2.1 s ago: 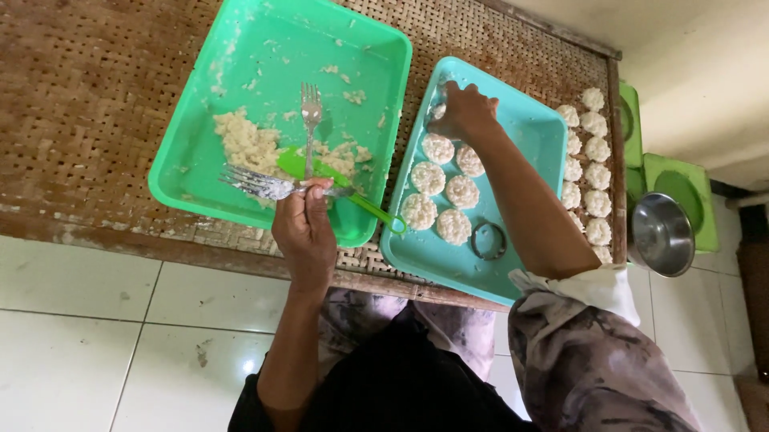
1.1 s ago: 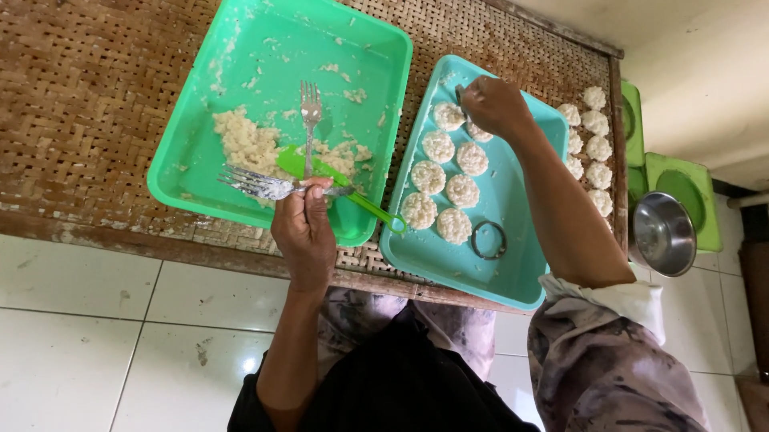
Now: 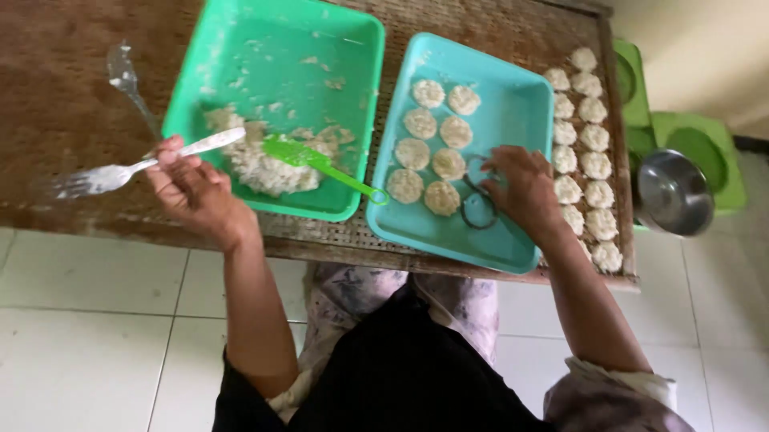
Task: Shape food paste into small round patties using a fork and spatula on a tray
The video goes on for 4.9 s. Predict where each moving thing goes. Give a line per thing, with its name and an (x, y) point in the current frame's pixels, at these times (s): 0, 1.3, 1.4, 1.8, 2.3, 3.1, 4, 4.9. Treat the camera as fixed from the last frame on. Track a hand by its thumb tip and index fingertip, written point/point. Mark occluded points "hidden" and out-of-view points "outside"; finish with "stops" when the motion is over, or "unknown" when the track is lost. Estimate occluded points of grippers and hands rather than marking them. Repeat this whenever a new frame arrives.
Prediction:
green plastic spatula: (324, 168) (274, 96) (278, 74) (295, 69) (286, 89) (528, 192) (531, 198) (305, 118)
metal fork: (144, 110) (106, 115) (107, 113) (108, 111) (109, 109) (148, 117) (145, 116) (110, 107)
metal fork: (150, 163) (133, 172) (133, 171) (135, 167) (138, 166) (167, 161) (158, 164) (128, 161)
left hand: (166, 156)/(172, 147) (148, 154)/(161, 139) (151, 155)/(162, 139) (153, 151)/(166, 136) (153, 152)/(164, 138) (176, 156)/(186, 144) (173, 156)/(182, 145) (148, 147)/(161, 135)
right hand: (475, 181)/(481, 173) (288, 85)/(281, 84) (298, 72)/(291, 71) (309, 64)/(301, 61) (290, 77)/(278, 86) (545, 200)/(542, 186) (561, 206)/(547, 193) (315, 114)/(307, 106)

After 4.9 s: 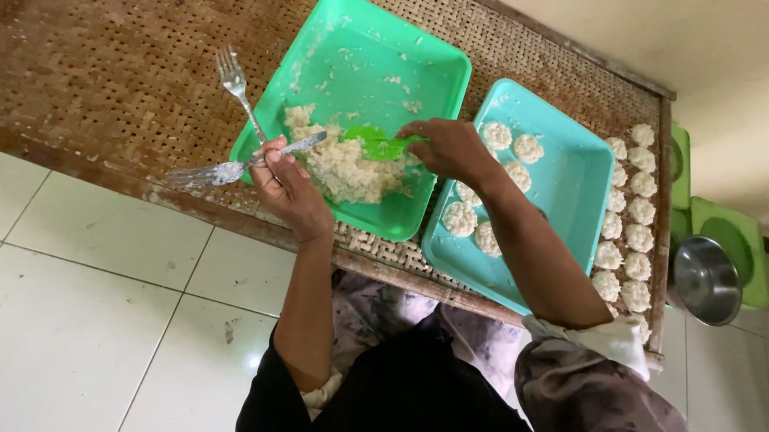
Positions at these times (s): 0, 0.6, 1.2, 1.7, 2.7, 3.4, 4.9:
green plastic spatula: (399, 146) (396, 158) (538, 181) (590, 249) (423, 191) (412, 196) (412, 196)
metal fork: (250, 112) (248, 113) (253, 115) (268, 121) (287, 139) (586, 249) (555, 283)
metal fork: (250, 163) (251, 165) (255, 169) (265, 170) (277, 188) (510, 275) (645, 307)
left hand: (271, 154)/(283, 144) (270, 158)/(282, 146) (271, 161)/(281, 149) (278, 165)/(291, 158) (288, 184)/(299, 174) (564, 292)/(566, 296) (535, 299)/(548, 284)
right hand: (412, 146)/(404, 137) (407, 159)/(396, 155) (556, 201)/(554, 186) (626, 262)/(624, 265) (452, 245)/(451, 208) (558, 295)/(544, 285) (669, 327)/(650, 319)

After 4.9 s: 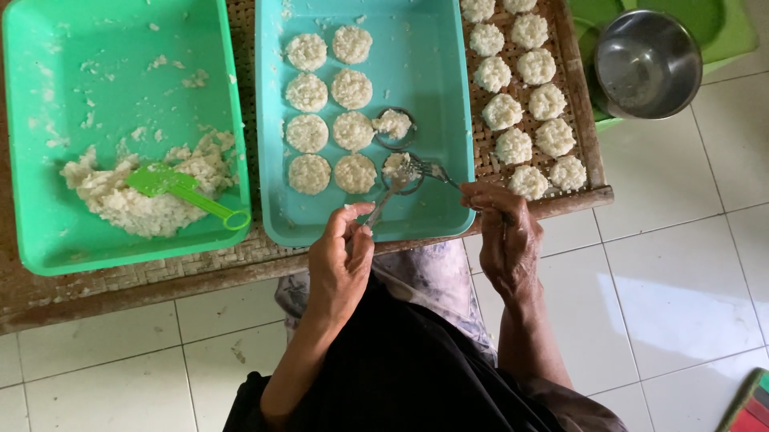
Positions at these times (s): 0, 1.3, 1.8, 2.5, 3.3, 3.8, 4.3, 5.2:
metal fork: (380, 204) (355, 215) (362, 220) (348, 216) (358, 219) (345, 217) (361, 218) (369, 212)
metal fork: (463, 188) (441, 186) (439, 186) (441, 196) (429, 193) (436, 194) (444, 187) (439, 179)
left hand: (364, 233)/(372, 209) (340, 241)/(348, 219) (348, 246)/(356, 225) (332, 246)/(341, 223) (338, 243)/(347, 221) (327, 243)/(337, 220) (344, 244)/(352, 222) (355, 237)/(361, 219)
right hand: (491, 199)/(476, 197) (462, 198)/(446, 197) (462, 197)/(448, 198) (464, 189)/(456, 192) (451, 190)/(444, 192) (469, 189)/(454, 191) (481, 183)/(464, 182) (459, 187)/(446, 188)

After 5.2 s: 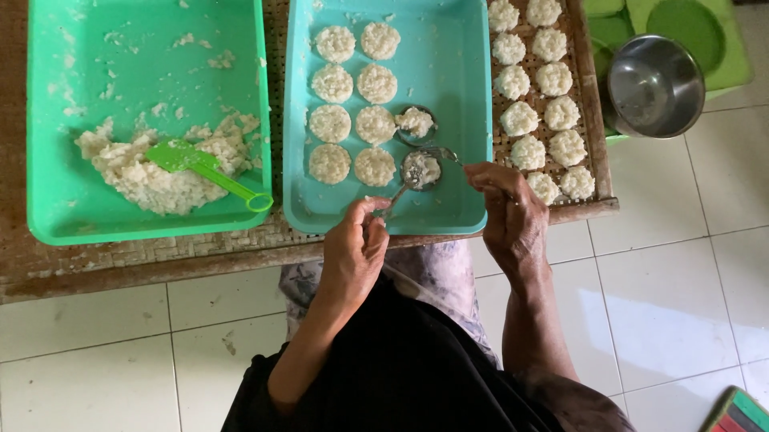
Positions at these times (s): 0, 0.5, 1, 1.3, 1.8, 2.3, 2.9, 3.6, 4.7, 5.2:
metal fork: (393, 199) (399, 206) (395, 208) (390, 207) (378, 204) (381, 202) (367, 160) (359, 163) (387, 140) (392, 142)
metal fork: (469, 170) (475, 182) (470, 182) (470, 187) (466, 185) (476, 171) (461, 114) (453, 121) (478, 108) (481, 110)
left hand: (377, 223)/(384, 206) (379, 229)/(389, 211) (376, 232)/(386, 213) (370, 232)/(381, 214) (360, 227)/(372, 208) (364, 225)/(374, 206) (349, 183)/(361, 165) (340, 186)/(352, 167) (374, 151)/(383, 137) (382, 156)/(392, 143)
right hand: (489, 179)/(475, 179) (506, 186)/(491, 189) (500, 189)/(487, 188) (503, 192)/(488, 191) (496, 188)/(482, 188) (502, 178)/(487, 177) (482, 113)/(470, 110) (462, 117)/(453, 116) (498, 112)/(482, 109) (500, 117)/(487, 116)

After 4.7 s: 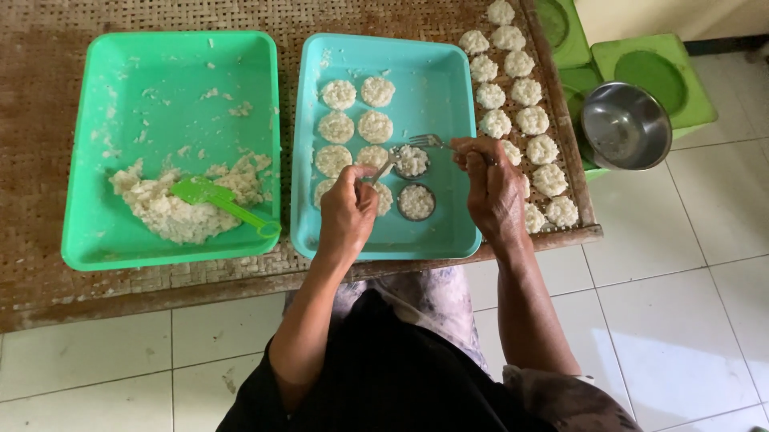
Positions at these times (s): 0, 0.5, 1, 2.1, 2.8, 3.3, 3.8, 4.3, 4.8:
metal fork: (376, 178) (381, 179) (383, 186) (386, 192) (373, 185) (361, 183) (351, 183) stops
metal fork: (453, 148) (456, 149) (457, 163) (454, 170) (451, 162) (447, 163) (434, 163) (427, 159) (427, 154)
left hand: (365, 187)/(372, 176) (372, 192)/(380, 180) (370, 201)/(377, 189) (371, 205)/(379, 191) (363, 199)/(371, 185) (349, 197)/(358, 182) (338, 198)/(346, 181) (333, 200)/(343, 184) (335, 203)/(344, 186)
right hand: (470, 151)/(457, 148) (473, 155)/(461, 154) (483, 163)/(469, 164) (482, 164)/(471, 166) (475, 161)/(466, 162) (470, 162)/(457, 164) (458, 162)/(447, 162) (446, 158)/(436, 157) (446, 152)/(436, 153)

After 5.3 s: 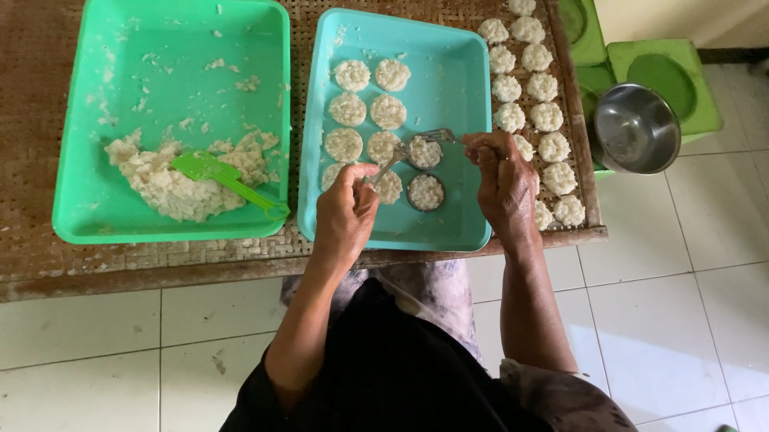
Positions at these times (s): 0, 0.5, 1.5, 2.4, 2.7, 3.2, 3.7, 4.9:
metal fork: (380, 173) (395, 170) (389, 175) (133, 211) (99, 211) (93, 220) (314, 193) (405, 159)
metal fork: (464, 143) (479, 142) (477, 154) (241, 113) (223, 121) (210, 100) (472, 135) (496, 149)
left hand: (365, 188)/(375, 174) (387, 183)/(393, 168) (376, 186)/(385, 174) (133, 251)/(124, 225) (101, 254)/(90, 228) (95, 261)/(86, 236) (297, 218)/(305, 196) (386, 175)/(399, 160)
right hand: (485, 144)/(473, 146) (502, 146)/(488, 147) (513, 153)/(496, 152) (240, 104)/(238, 108) (236, 84)/(232, 98) (253, 67)/(241, 74) (528, 123)/(508, 123) (540, 147)/(523, 146)

